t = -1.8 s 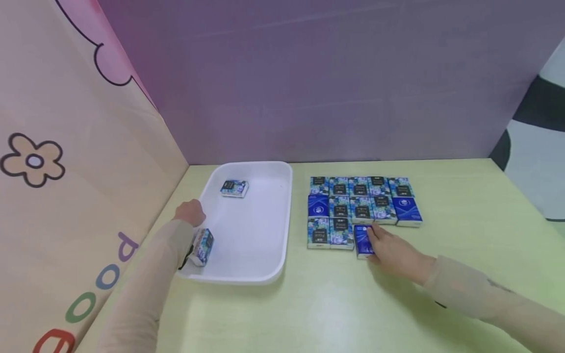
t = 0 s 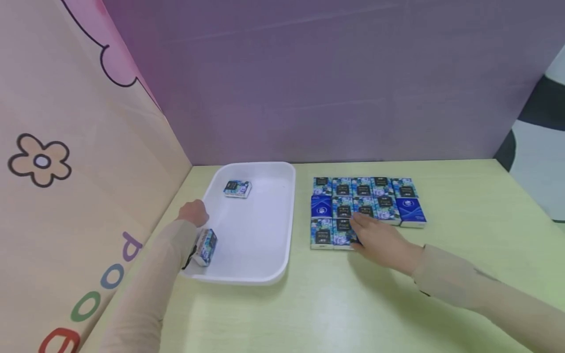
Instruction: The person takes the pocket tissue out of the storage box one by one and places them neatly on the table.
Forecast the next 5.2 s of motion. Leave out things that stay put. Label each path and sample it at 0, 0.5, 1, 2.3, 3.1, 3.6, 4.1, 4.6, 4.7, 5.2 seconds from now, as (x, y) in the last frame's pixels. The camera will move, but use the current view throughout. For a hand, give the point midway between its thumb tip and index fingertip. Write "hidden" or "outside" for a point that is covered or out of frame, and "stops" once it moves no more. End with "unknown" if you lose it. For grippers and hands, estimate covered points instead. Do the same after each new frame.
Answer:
right hand: (352, 233) (290, 216) (245, 197) (240, 194) (236, 193) (243, 199) (243, 201) (244, 202) (246, 201) (253, 195)

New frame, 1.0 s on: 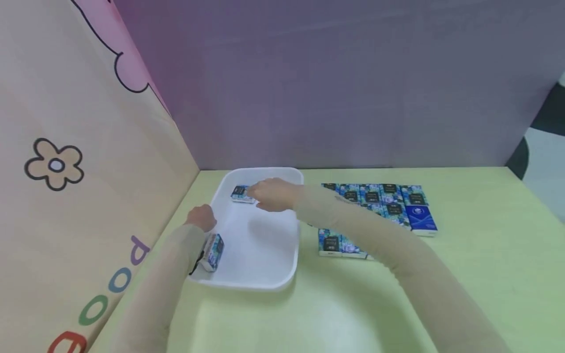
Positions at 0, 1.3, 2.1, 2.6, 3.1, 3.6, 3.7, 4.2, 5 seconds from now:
blue floral pocket tissue pack: (245, 194) (242, 195) (241, 196) (241, 199) (244, 200) (246, 202) (247, 201) (253, 192) (273, 187)
right hand: (253, 202) (247, 199) (244, 197) (250, 203) (250, 205) (251, 206) (253, 205) (260, 200) (275, 189)

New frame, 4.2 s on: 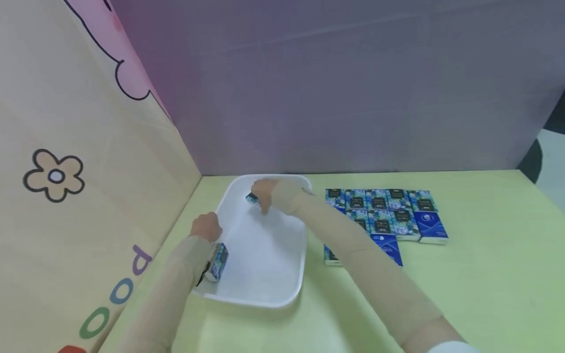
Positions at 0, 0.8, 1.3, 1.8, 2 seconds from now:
blue floral pocket tissue pack: (256, 198) (277, 193) (308, 198) (348, 210) hidden
right hand: (264, 206) (279, 195) (309, 198) (350, 209) unknown

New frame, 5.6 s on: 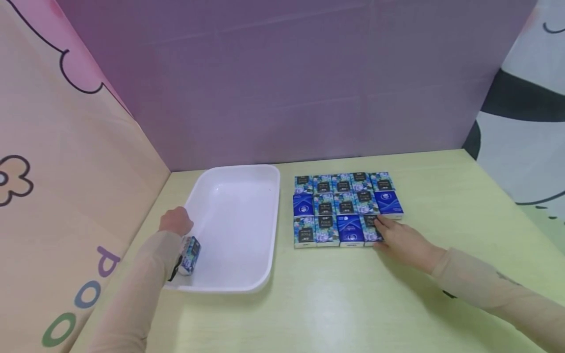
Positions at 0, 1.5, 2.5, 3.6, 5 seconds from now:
blue floral pocket tissue pack: (189, 255) (189, 255) (188, 260) (200, 258) (210, 249)
right hand: (376, 233) (212, 253) (190, 259) (203, 255) (216, 249)

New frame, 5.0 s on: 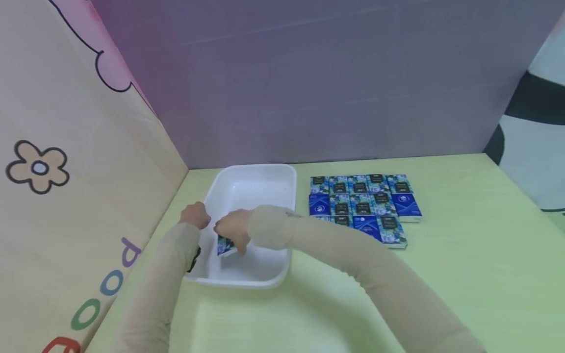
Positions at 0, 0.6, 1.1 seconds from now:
blue floral pocket tissue pack: (228, 244) (264, 219) hidden
right hand: (234, 244) (265, 216) unknown

